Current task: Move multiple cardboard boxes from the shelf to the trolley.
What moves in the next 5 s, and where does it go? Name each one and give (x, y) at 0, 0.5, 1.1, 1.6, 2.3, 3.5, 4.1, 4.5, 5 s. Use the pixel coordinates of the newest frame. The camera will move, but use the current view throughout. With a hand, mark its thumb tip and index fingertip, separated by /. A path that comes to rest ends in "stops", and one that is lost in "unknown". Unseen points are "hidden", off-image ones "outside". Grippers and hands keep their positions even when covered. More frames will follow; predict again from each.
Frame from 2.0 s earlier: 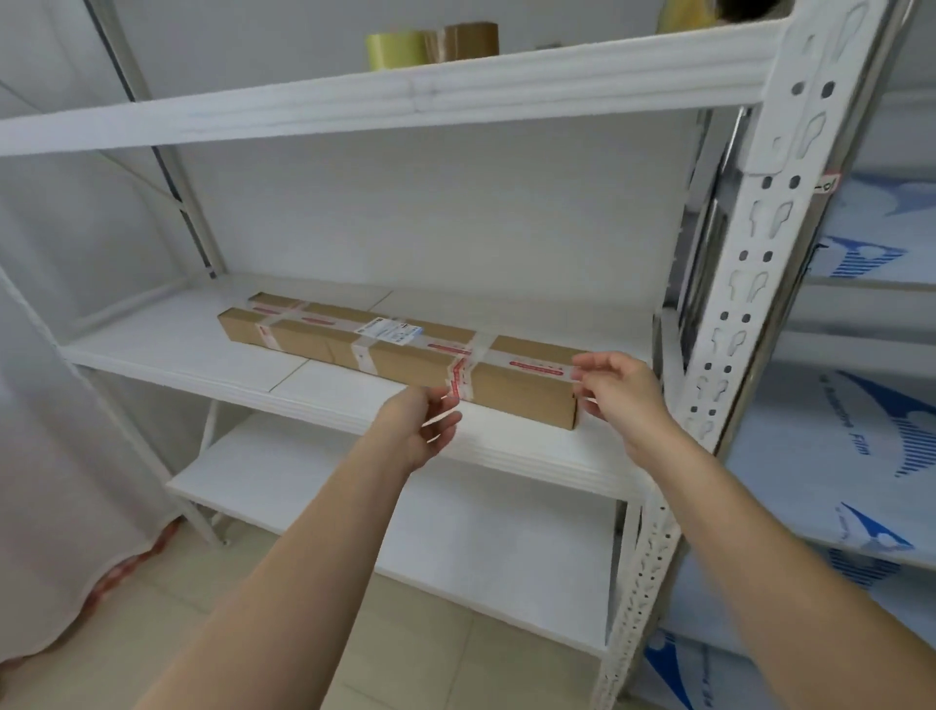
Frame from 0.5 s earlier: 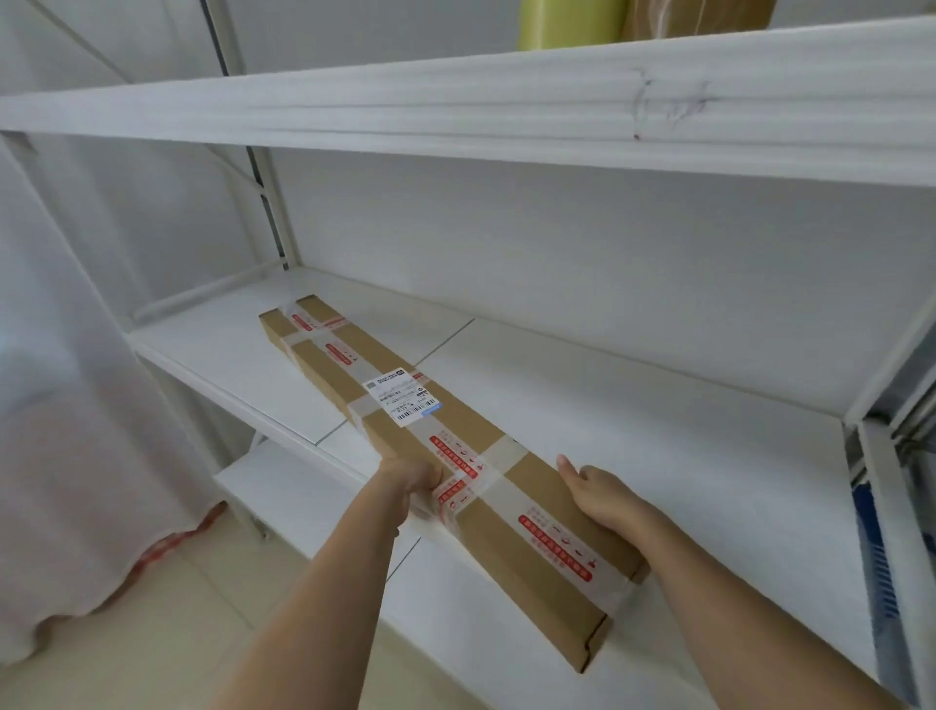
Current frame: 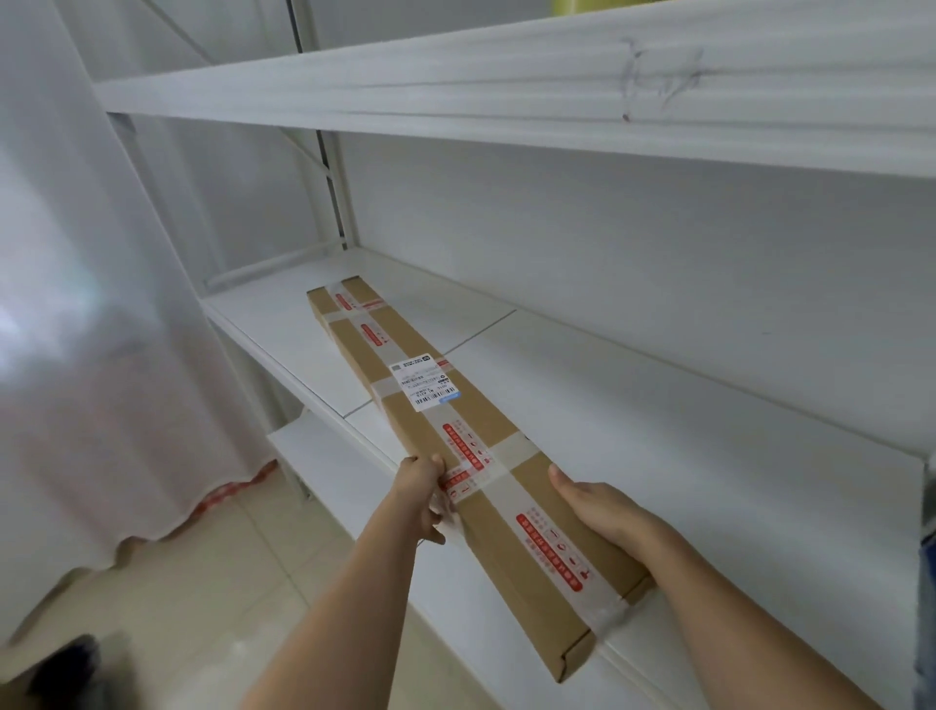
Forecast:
long cardboard box with red-printed white tape: (430, 401) (377, 445) outside outside hidden hidden outside outside outside
left hand: (437, 465)/(435, 476) (393, 527)/(401, 523) outside unknown
right hand: (547, 459)/(542, 499) (519, 523)/(520, 544) outside outside unknown

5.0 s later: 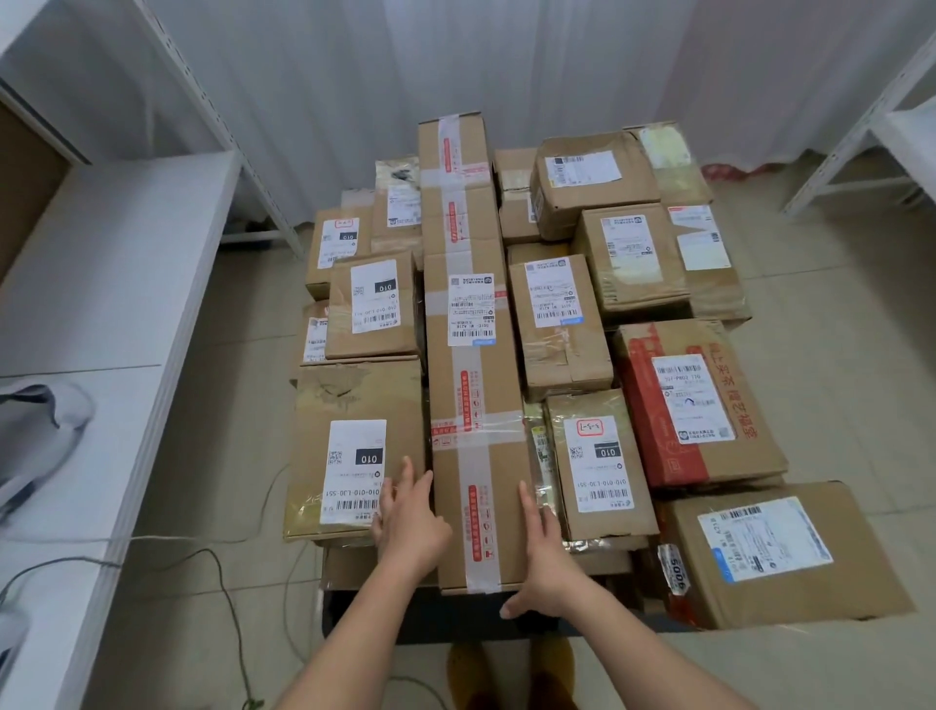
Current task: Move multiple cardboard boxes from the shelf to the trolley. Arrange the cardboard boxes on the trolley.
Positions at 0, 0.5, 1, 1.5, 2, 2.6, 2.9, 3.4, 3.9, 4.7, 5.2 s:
long cardboard box with red-printed white tape: (468, 322) (467, 297) (467, 301) (464, 300) (468, 297) (506, 277) stops
left hand: (436, 516)/(426, 461) (435, 515)/(427, 461) (440, 515)/(430, 460) (437, 526)/(436, 473) (347, 523)/(342, 482) (231, 524)/(238, 520) (281, 490)/(291, 486) (321, 471)/(351, 476) (313, 453)/(330, 446) (323, 571)/(333, 534) (292, 557)/(308, 525)
right hand: (500, 607)/(527, 476) (521, 548)/(512, 462) (527, 552)/(515, 478) (527, 549)/(518, 472) (481, 506)/(478, 448) (303, 449)/(315, 410) (270, 452)/(285, 400) (301, 458)/(302, 401) (299, 453)/(311, 405) (310, 558)/(323, 514) (286, 529)/(290, 501)

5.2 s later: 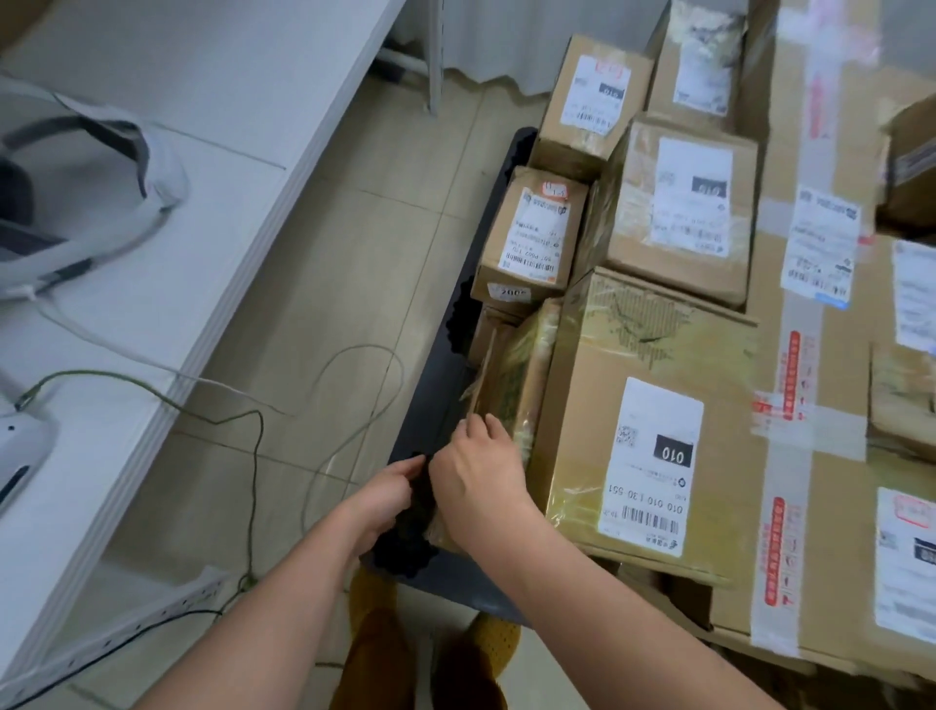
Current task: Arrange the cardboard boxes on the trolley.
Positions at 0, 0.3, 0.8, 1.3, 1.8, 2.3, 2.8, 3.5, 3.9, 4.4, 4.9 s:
left hand: (411, 492)/(429, 455) (397, 332)/(401, 321) (481, 225)/(482, 233) (499, 235)/(497, 252) (528, 115)/(532, 164) (546, 109)/(534, 156) (533, 118)/(521, 130) (707, 206)/(700, 126) (812, 246)/(843, 149) (809, 608)/(872, 511) (763, 579)/(859, 518)
right hand: (451, 472)/(451, 431) (493, 307)/(485, 272) (473, 201)/(490, 201) (499, 222)/(516, 226) (538, 107)/(574, 64) (546, 113)/(593, 80) (612, 71)/(654, 38) (783, 221)/(789, 226) outside (907, 667)/outside (864, 622)/(919, 660)

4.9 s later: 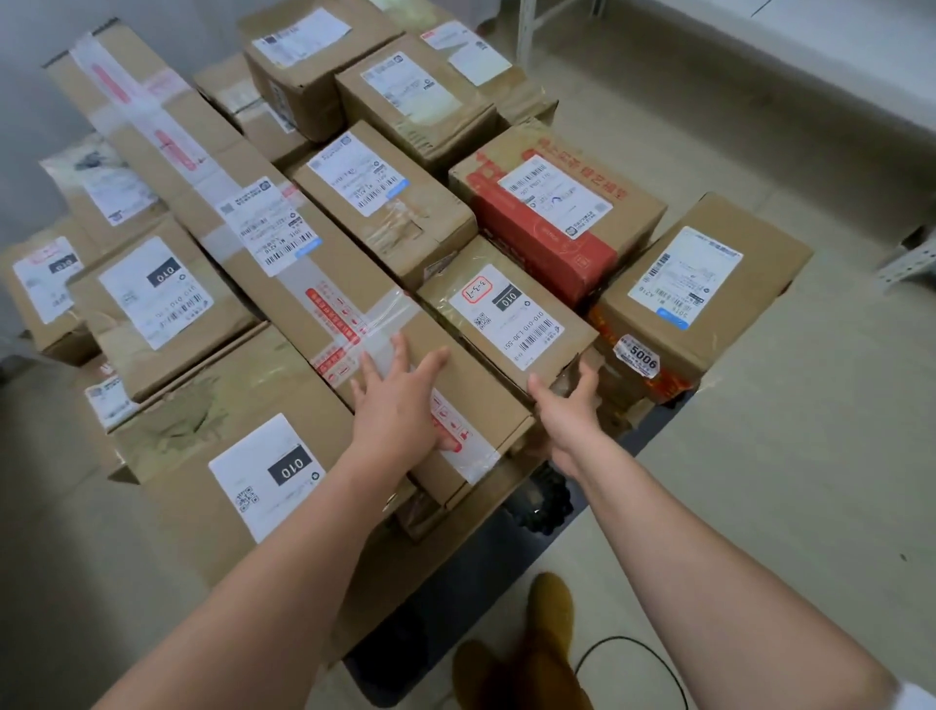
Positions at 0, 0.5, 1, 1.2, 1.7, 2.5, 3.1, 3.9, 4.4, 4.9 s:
left hand: (451, 435)/(447, 340) (441, 429)/(443, 359) (599, 247)/(571, 211) (645, 206)/(622, 168) (646, 210)/(629, 179) (655, 170)/(619, 155) (622, 165)/(577, 152) (638, 192)/(629, 198) (626, 193)/(615, 205) (598, 86)/(587, 78)
right hand: (524, 378)/(578, 352) (546, 400)/(569, 360) (747, 288)/(795, 277) (809, 249)/(785, 305) (812, 247)/(719, 267) (847, 218)/(770, 269) (784, 237)/(725, 299) (675, 228)/(667, 255) (658, 243)/(654, 254) (615, 137)/(609, 151)

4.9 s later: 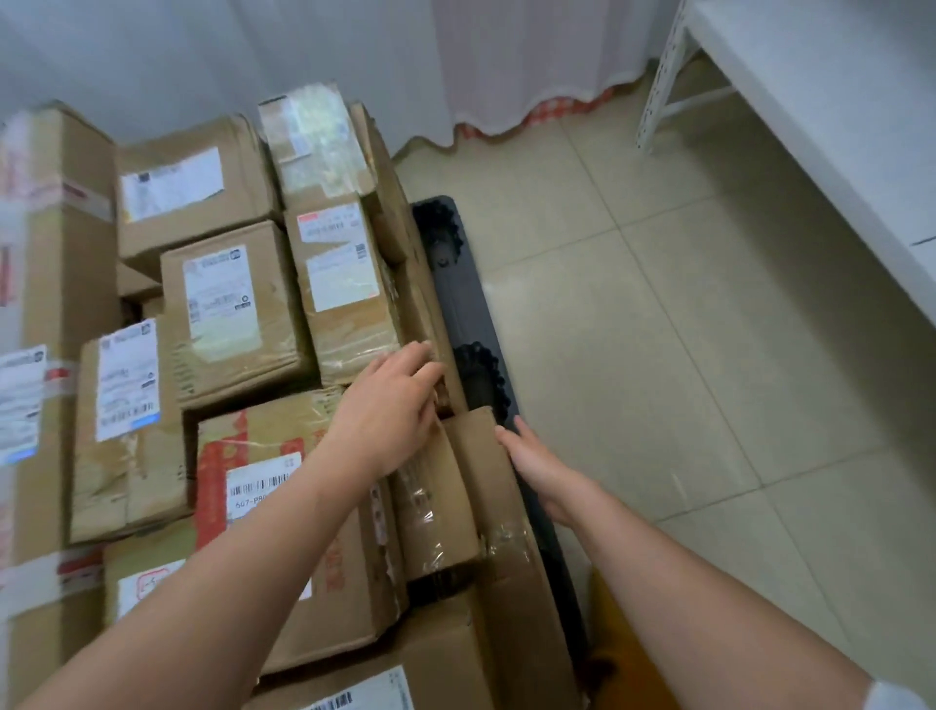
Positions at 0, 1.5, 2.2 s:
left hand: (435, 389)/(447, 358) (271, 158)/(219, 146) (264, 170)/(207, 147)
right hand: (494, 420)/(514, 410) (362, 170)/(385, 189) (354, 175)/(386, 190)

